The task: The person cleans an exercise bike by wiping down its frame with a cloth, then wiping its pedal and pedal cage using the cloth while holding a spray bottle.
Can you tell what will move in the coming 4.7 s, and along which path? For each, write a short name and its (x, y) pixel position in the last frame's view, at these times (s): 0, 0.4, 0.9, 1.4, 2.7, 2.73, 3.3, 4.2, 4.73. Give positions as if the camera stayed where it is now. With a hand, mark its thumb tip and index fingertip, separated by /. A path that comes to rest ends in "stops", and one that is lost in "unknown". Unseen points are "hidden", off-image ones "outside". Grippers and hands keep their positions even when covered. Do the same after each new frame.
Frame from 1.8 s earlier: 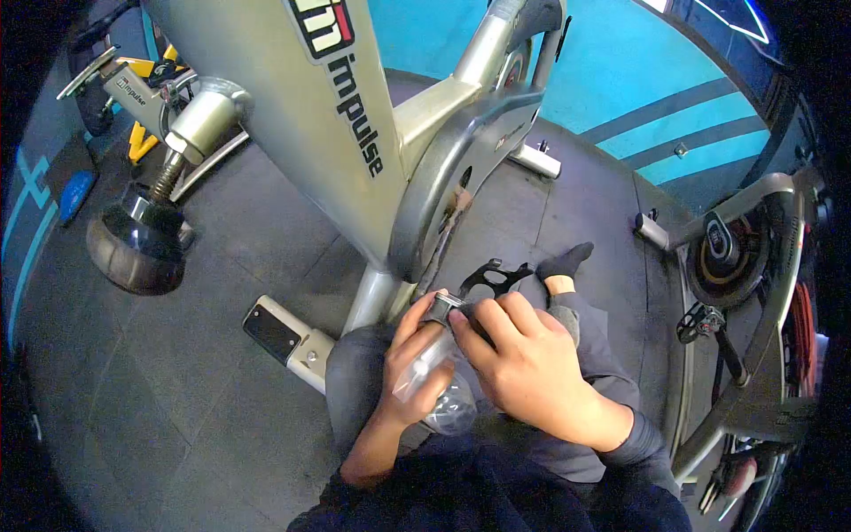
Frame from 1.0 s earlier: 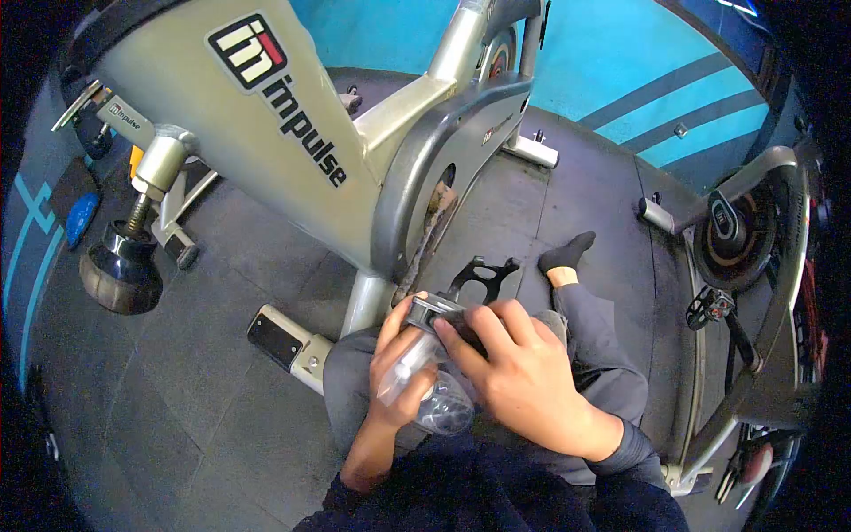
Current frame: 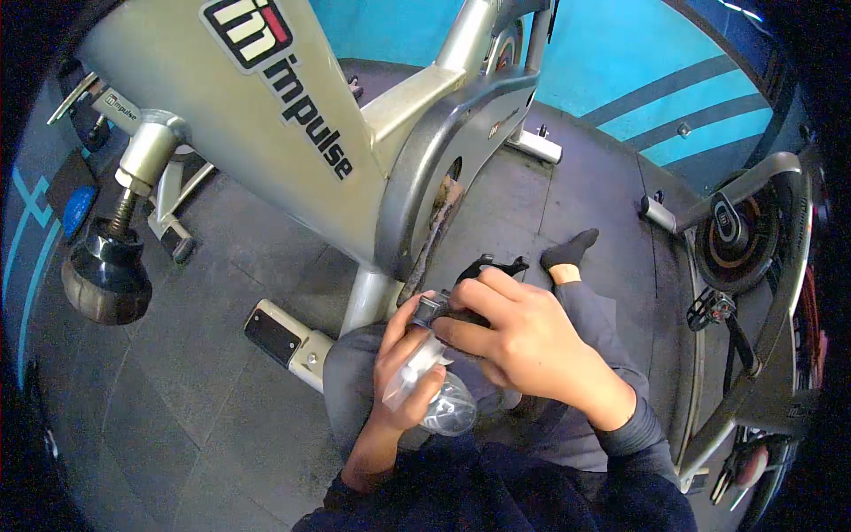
grey-green cloth: (492, 371) (471, 298) (532, 356) (500, 321) (484, 364) (481, 361) (493, 371) (470, 356) (540, 349)
left hand: (438, 370)/(437, 328) (442, 366)/(437, 317) (441, 367)/(439, 314) (441, 369)/(439, 322) (433, 379)/(435, 325) (433, 379)/(436, 326) (435, 380)/(435, 330) (422, 388)/(404, 325) (417, 389)/(404, 329)
right hand: (468, 349)/(455, 327) (477, 330)/(469, 304) (525, 360)/(502, 324) (510, 352)/(489, 326) (491, 361)/(471, 324) (483, 361)/(464, 322) (487, 370)/(465, 332) (469, 380)/(447, 343) (459, 378)/(443, 342)

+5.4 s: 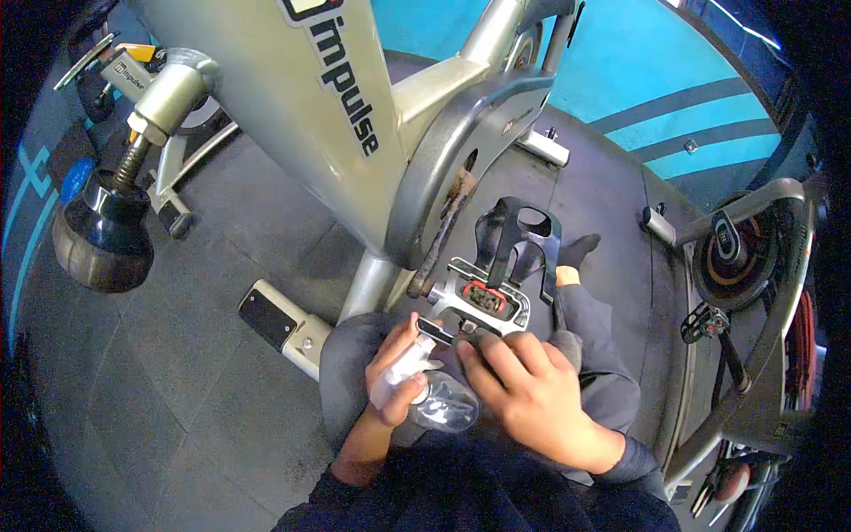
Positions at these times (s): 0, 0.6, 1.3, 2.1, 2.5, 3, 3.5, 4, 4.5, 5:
clear spray bottle with white trigger: (429, 394) (432, 394) (432, 396) (434, 396) (436, 415) (434, 419) (430, 406) (436, 400) (456, 404) (471, 413)
grey-green cloth: (561, 348) (551, 345) (527, 365) (539, 350) (537, 351) (511, 340) (526, 333) (575, 344) (557, 359) (576, 406)
left hand: (419, 380)/(414, 318) (421, 376)/(413, 313) (421, 377)/(417, 316) (419, 380)/(407, 314) (410, 390)/(408, 302) (408, 389)/(411, 299) (419, 383)/(420, 311) (430, 379)/(439, 328) (455, 386)/(436, 324) (466, 383)/(426, 322)
right hand: (489, 384)/(467, 348) (486, 382)/(472, 350) (519, 395)/(500, 364) (525, 361)/(517, 319) (524, 360)/(519, 318) (511, 343)/(484, 314) (489, 366)/(480, 338) (575, 346)/(578, 315) (580, 354)/(587, 344) (592, 366)/(601, 359)

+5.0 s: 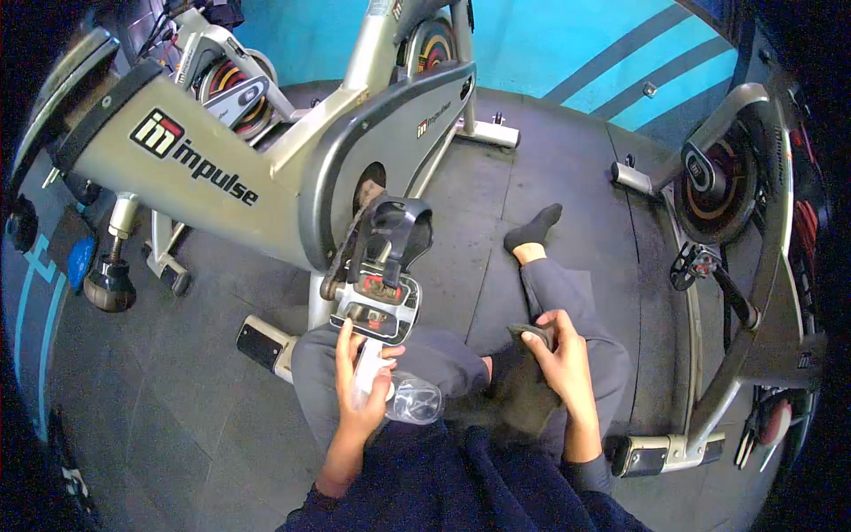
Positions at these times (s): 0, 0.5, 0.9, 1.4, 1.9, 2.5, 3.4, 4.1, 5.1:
clear spray bottle with white trigger: (399, 394) (398, 394) (394, 390) (392, 390) (385, 388) (383, 387) (390, 387) (389, 388) (335, 402)
grey-green cloth: (524, 379) (470, 359) (457, 368) (462, 365) (501, 362) (480, 321) (437, 345) (417, 318) (423, 320)
left hand: (386, 366)/(345, 319) (383, 367)/(339, 319) (382, 364)/(341, 319) (379, 365)/(352, 321) (381, 369)/(352, 318) (383, 366)/(359, 319) (387, 364)/(365, 320) (391, 367)/(365, 321) (360, 393)/(332, 341)
right hand: (533, 336)/(543, 326) (503, 349)/(512, 336) (453, 390)/(458, 363) (472, 370)/(476, 361) (553, 342)/(524, 313) (470, 337)/(468, 307) (443, 367)/(439, 356) (400, 337)/(416, 322) (398, 339)/(400, 303)

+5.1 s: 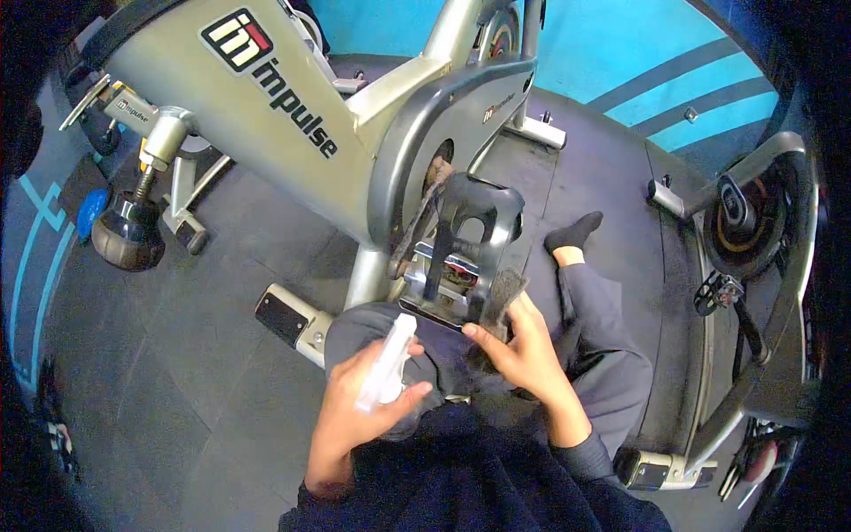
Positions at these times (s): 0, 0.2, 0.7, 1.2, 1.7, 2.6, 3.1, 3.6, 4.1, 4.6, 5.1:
clear spray bottle with white trigger: (395, 395) (389, 405) (392, 404) (398, 402) (400, 404) (372, 394) (385, 368) (402, 377) (418, 389) (390, 396) (361, 420)
grey-green cloth: (500, 313) (501, 309) (495, 308) (497, 310) (491, 313) (499, 312) (507, 314) (510, 308) (486, 384) (495, 347) (488, 349)
bike pedal with black toe cage: (455, 269) (458, 270) (457, 267) (456, 271) (453, 273) (457, 271) (460, 272) (460, 280) (456, 273) (439, 314) (440, 315)
left hand: (424, 387)/(398, 327) (413, 388)/(407, 344) (415, 370)/(414, 332) (421, 362)/(419, 338) (425, 362)/(421, 339) (382, 377)/(397, 335) (385, 354)/(426, 300) (407, 372)/(413, 348) (419, 381)/(414, 319) (370, 381)/(383, 325) (327, 436)/(350, 413)
right hand: (469, 331)/(477, 292) (469, 329)/(478, 285) (469, 331)/(476, 302) (469, 332)/(476, 302) (477, 332)/(473, 306) (468, 331)/(477, 296) (477, 337)/(483, 307) (490, 329)/(490, 303) (463, 361)/(472, 335) (476, 339)/(480, 321) (481, 341)/(481, 334)

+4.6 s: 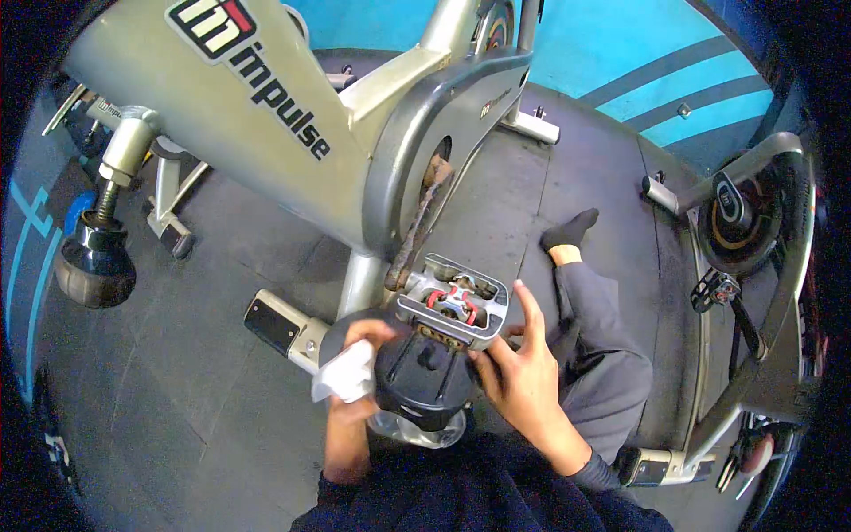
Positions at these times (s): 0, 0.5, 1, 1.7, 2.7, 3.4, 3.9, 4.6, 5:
clear spray bottle with white trigger: (394, 415) (370, 451) (372, 421) (402, 404) (408, 387) (391, 413) (394, 401) (401, 404) (413, 394)
grey-green cloth: (503, 359) (494, 360) (481, 353) (473, 345) hidden hidden hidden hidden hidden
bike pedal with black toe cage: (443, 326) (446, 330) (458, 315) (484, 315) (498, 301) (494, 328) (497, 321) (498, 319) (503, 313)
left hand: (372, 401)/(382, 339) (335, 470)/(356, 443) (338, 441)/(372, 410) (347, 419)/(387, 372) (340, 386)/(336, 349) (324, 410)/(360, 371) (337, 399)/(377, 357) (339, 406)/(378, 370) (351, 391)/(387, 344)
right hand: (482, 351)/(486, 332) (486, 353)/(486, 345) (477, 371)/(475, 346) (453, 362)/(450, 327) (417, 348)/(431, 345) (412, 335)/(420, 331) (426, 336)/(429, 334) (415, 330)/(418, 326) (414, 340)/(430, 329)

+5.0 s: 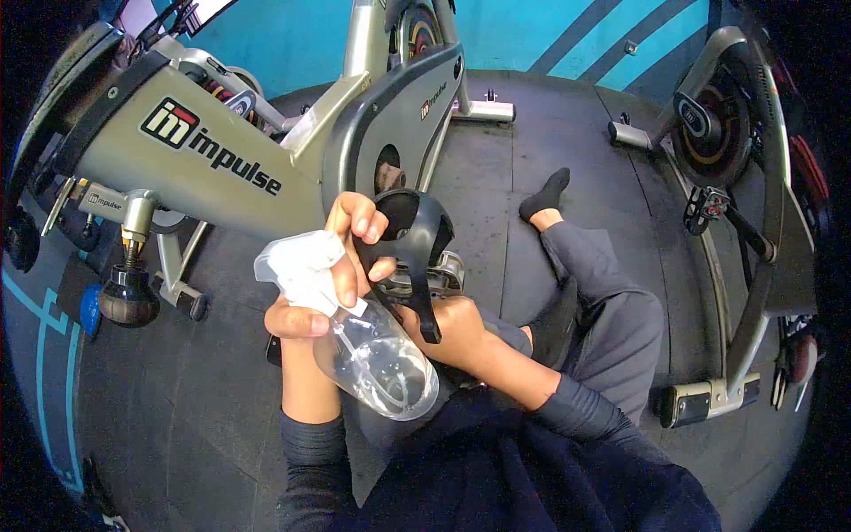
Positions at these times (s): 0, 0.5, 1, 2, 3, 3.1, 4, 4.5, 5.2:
clear spray bottle with white trigger: (362, 343) (359, 347) (368, 335) (375, 341) (373, 331) (372, 332) (373, 309) (370, 320) (371, 320)
grey-green cloth: hidden hidden hidden (434, 306) (432, 327) (443, 330) (517, 343) (522, 326) (517, 308)
bike pedal with black toe cage: (419, 263) (418, 266) (421, 257) (427, 265) (419, 260) (421, 259) (428, 246) stops
left hand: (310, 344)/(335, 308) (310, 349)/(333, 316) (310, 322)/(339, 285) (316, 341)/(326, 316) (328, 329)/(333, 300) (323, 331)/(339, 301) (322, 302)/(352, 269) (322, 316)/(353, 280) (318, 312)/(342, 279)
right hand: (396, 323)/(408, 310) (391, 310)/(397, 310) (411, 327)/(418, 321) (444, 333)/(438, 309) (431, 328)/(438, 317) (414, 324)/(431, 326) (441, 327)/(454, 330) (445, 333)/(444, 327) (452, 329)/(455, 318)

